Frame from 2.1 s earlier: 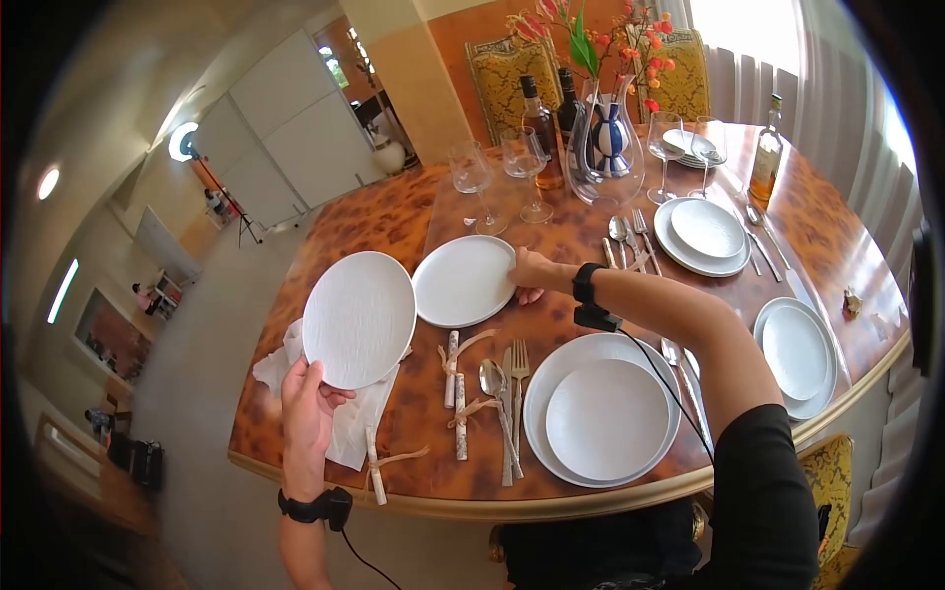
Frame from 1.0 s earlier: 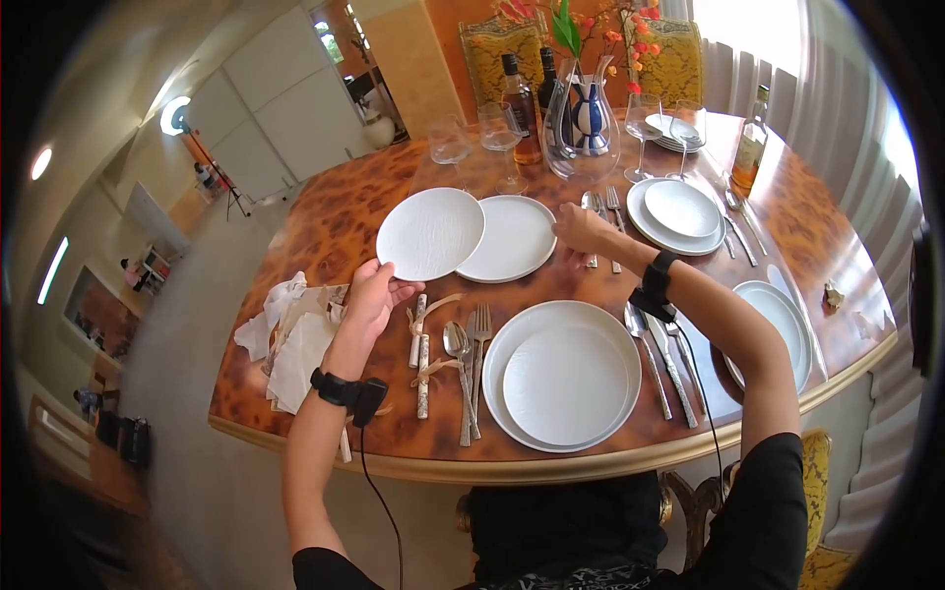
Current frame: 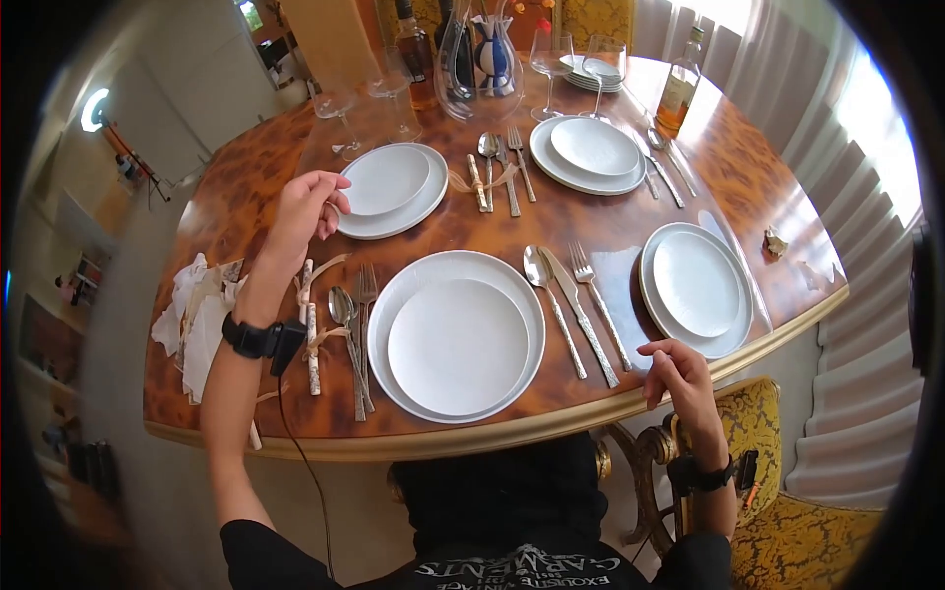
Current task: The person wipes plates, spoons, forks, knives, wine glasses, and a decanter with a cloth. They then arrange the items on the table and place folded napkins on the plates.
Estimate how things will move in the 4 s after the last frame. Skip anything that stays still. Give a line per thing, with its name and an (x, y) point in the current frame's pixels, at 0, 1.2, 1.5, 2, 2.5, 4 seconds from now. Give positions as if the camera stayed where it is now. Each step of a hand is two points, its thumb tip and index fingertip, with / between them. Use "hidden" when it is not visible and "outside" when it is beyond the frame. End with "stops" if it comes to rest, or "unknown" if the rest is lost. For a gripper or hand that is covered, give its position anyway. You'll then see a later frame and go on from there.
left hand: (331, 181)/(346, 187) (247, 344)/(269, 342) (256, 246)/(271, 256) (269, 261)/(280, 266) (274, 263)/(287, 272) (284, 266)/(293, 271)
right hand: (656, 354)/(640, 356) (644, 334)/(633, 339) (641, 316)/(641, 351) stops

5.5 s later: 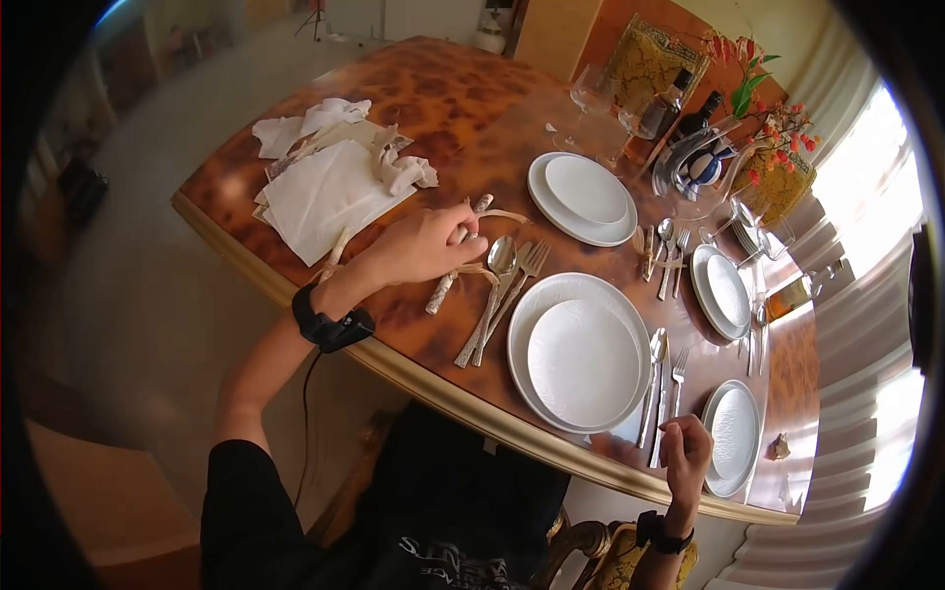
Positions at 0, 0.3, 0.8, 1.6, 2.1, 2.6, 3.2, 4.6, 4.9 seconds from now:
paper roll tied with ribbon: (446, 285) (454, 239) (673, 330) (652, 281) (683, 273) (773, 340) (753, 345) stops
paper roll tied with ribbon: (477, 211) (477, 211) (477, 211) (477, 211) (477, 211) (484, 210) (618, 264) (687, 409) (687, 409)
left hand: (479, 237)/(469, 232) (450, 272)/(452, 240) (646, 322)/(664, 324) (631, 266)/(635, 267) (610, 223)/(604, 246) (472, 228)/(480, 198) (621, 269)/(620, 265) (421, 111)/(421, 121) (356, 239)/(362, 209)
right hand: (672, 422)/(662, 434) (665, 428)/(656, 439) (697, 336)/(695, 294) (686, 295)/(671, 309) (723, 309)/(708, 309) (788, 340)/(784, 334) (746, 339)/(747, 312) (689, 437)/(687, 438) (681, 445)/(671, 455)

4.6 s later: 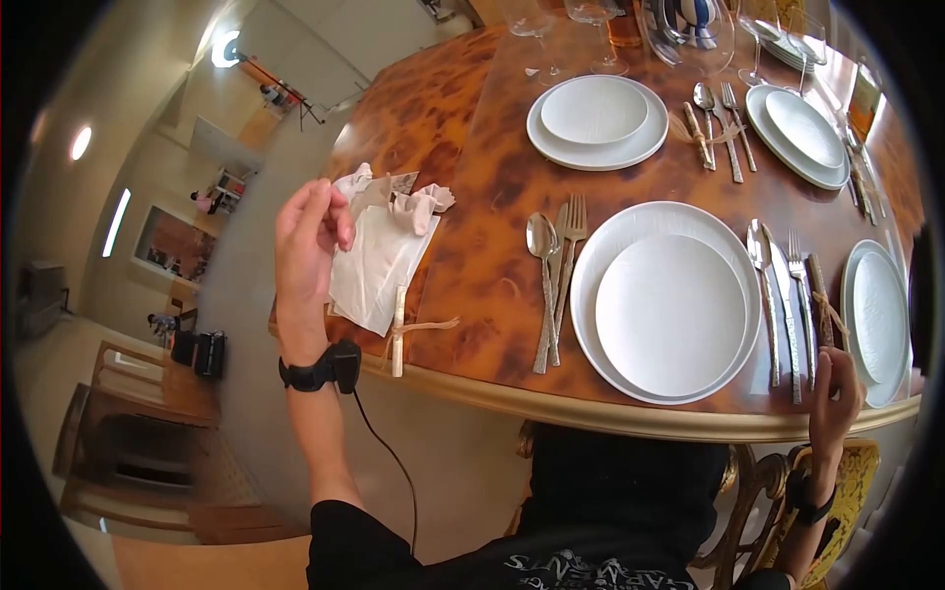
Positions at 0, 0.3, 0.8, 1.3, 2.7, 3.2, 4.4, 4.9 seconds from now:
paper roll tied with ribbon: (399, 330) (399, 330) (418, 306) (515, 251) (518, 245) (521, 243) (486, 272) (486, 272)
left hand: (337, 189)/(346, 193) (389, 305)/(382, 276) (428, 306)/(423, 267) (523, 276)/(522, 245) (542, 292)/(542, 286) (545, 278)/(544, 273) (375, 251)/(358, 224) (364, 264)/(349, 245)
right hand: (828, 354)/(827, 354) (821, 366)/(814, 381) (814, 365)/(810, 376) (809, 363)/(809, 374) (806, 370)/(810, 384) (803, 372)/(807, 383) (802, 370)/(802, 376) (803, 365)/(802, 377)

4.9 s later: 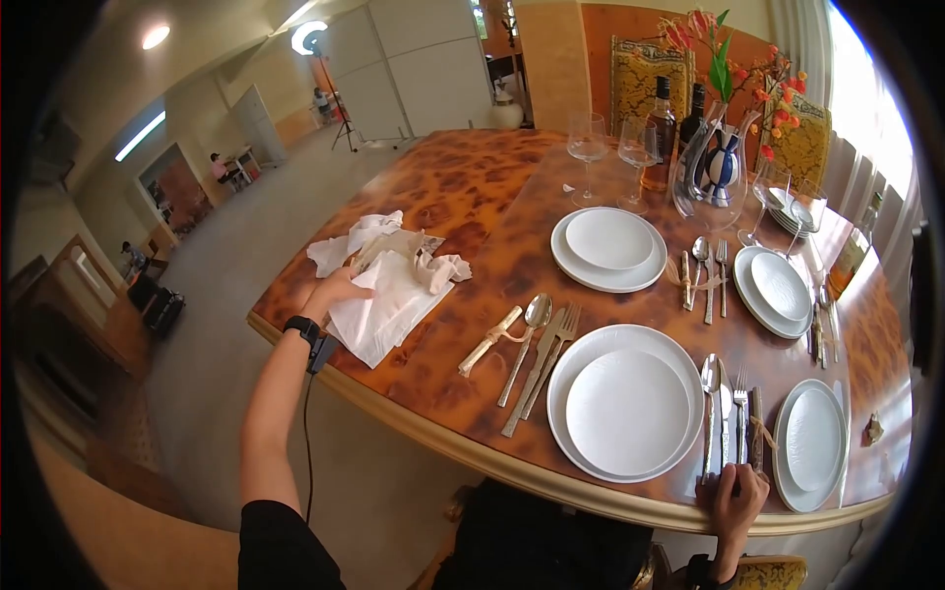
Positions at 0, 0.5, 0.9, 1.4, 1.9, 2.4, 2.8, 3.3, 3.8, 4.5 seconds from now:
stack of white napkins: (387, 307) (374, 302) (353, 277) (444, 197) (463, 296) (492, 309) stops
white napkin: hidden hidden hidden hidden hidden (432, 268) (599, 330) (654, 383) (654, 372) (659, 422)
left hand: (372, 298)/(362, 276) (360, 286)/(361, 274) (331, 261)/(333, 250) (355, 156)/(360, 139) (429, 268)/(422, 263) (421, 250)/(412, 254) (597, 299)/(614, 280) (647, 353)/(647, 347) (614, 351)/(623, 341) (566, 390)/(607, 389)
right hand: (732, 465)/(730, 476) (732, 467)/(730, 475) (732, 468)/(730, 476) (733, 466)/(731, 474) (734, 466)/(732, 472) (736, 462)/(734, 471) (772, 441)/(779, 371) (738, 392)/(722, 385) (748, 369)/(739, 380) (808, 417)/(772, 411)

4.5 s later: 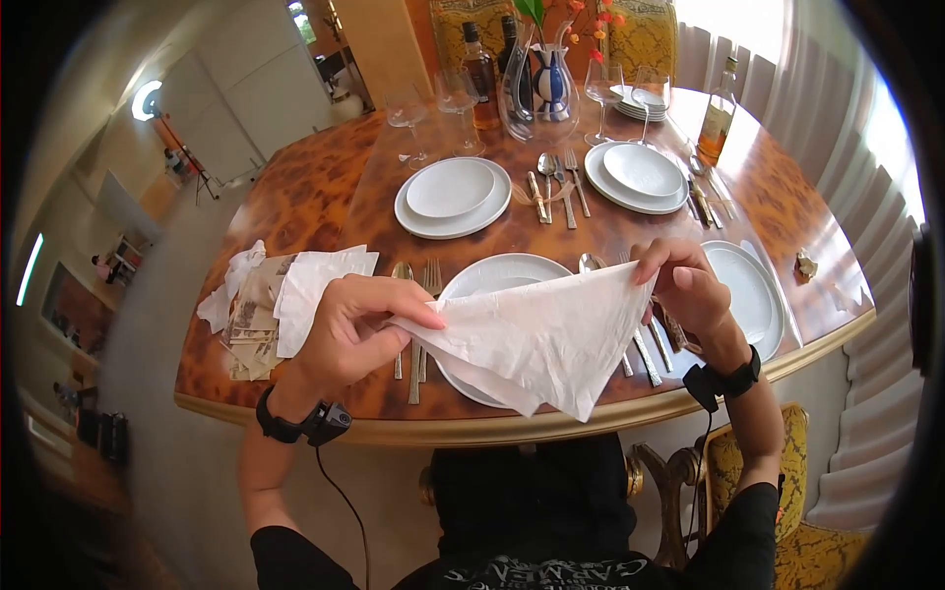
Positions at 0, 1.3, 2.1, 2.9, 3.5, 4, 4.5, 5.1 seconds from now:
white napkin: (543, 336) (524, 342) (501, 346) (504, 354) stops
white napkin: hidden hidden (322, 301) (371, 273) (539, 242) (556, 204) (610, 228) (553, 264)
left hand: (402, 339)/(435, 324) (463, 350)/(475, 320) (294, 320)/(273, 302) (356, 211)/(362, 189) (464, 200)/(464, 171) (464, 219)/(476, 206) (517, 247)/(548, 246) (465, 251)/(491, 234)
right hand: (687, 274)/(645, 284) (586, 308)/(580, 288) (537, 344)/(529, 334) (516, 286)/(501, 264) (578, 218)/(558, 205) (582, 200)/(567, 197) (621, 182)/(592, 168) (661, 213)/(638, 210)

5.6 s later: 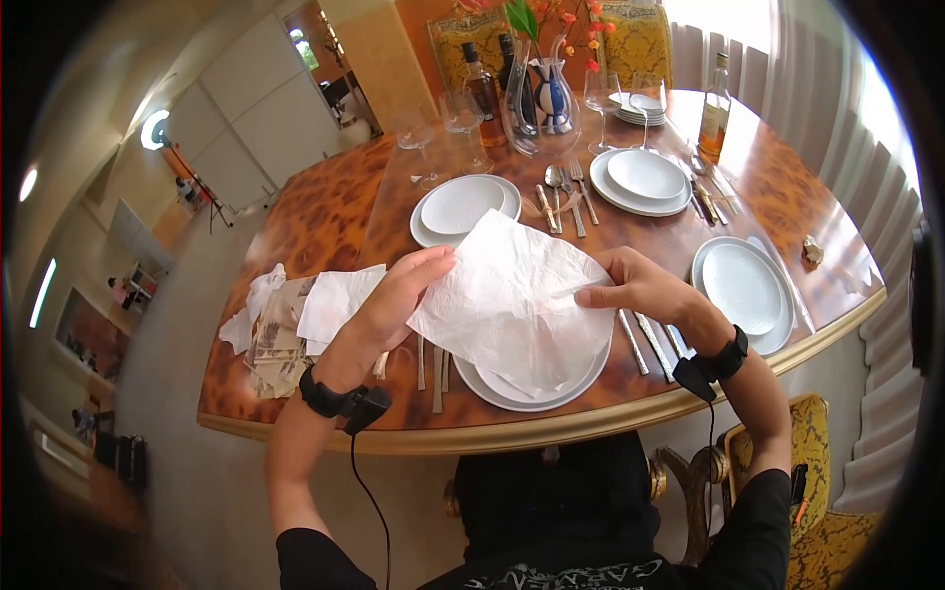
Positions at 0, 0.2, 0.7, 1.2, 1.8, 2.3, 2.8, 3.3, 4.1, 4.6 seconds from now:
white napkin: (515, 302) (522, 302) (543, 318) (531, 318) (520, 346) (496, 346) (524, 336) (529, 352) (460, 191) (460, 204)
left hand: (452, 259)/(475, 259) (454, 286)/(469, 279) (432, 309)/(463, 291) (454, 297)/(458, 288) (453, 308)/(460, 298) (471, 325)/(490, 273) (514, 348)/(505, 336) (484, 346)/(482, 346) (408, 186)/(414, 196) (364, 223)/(367, 234)
right hand: (580, 296)/(568, 295) (582, 282)/(571, 281) (628, 280)/(615, 277) (613, 253)/(600, 241) (563, 300)/(510, 298) (557, 347)/(546, 332) (559, 344)/(553, 322) (577, 334)/(579, 328) (496, 159)/(498, 166) (515, 170)/(519, 165)

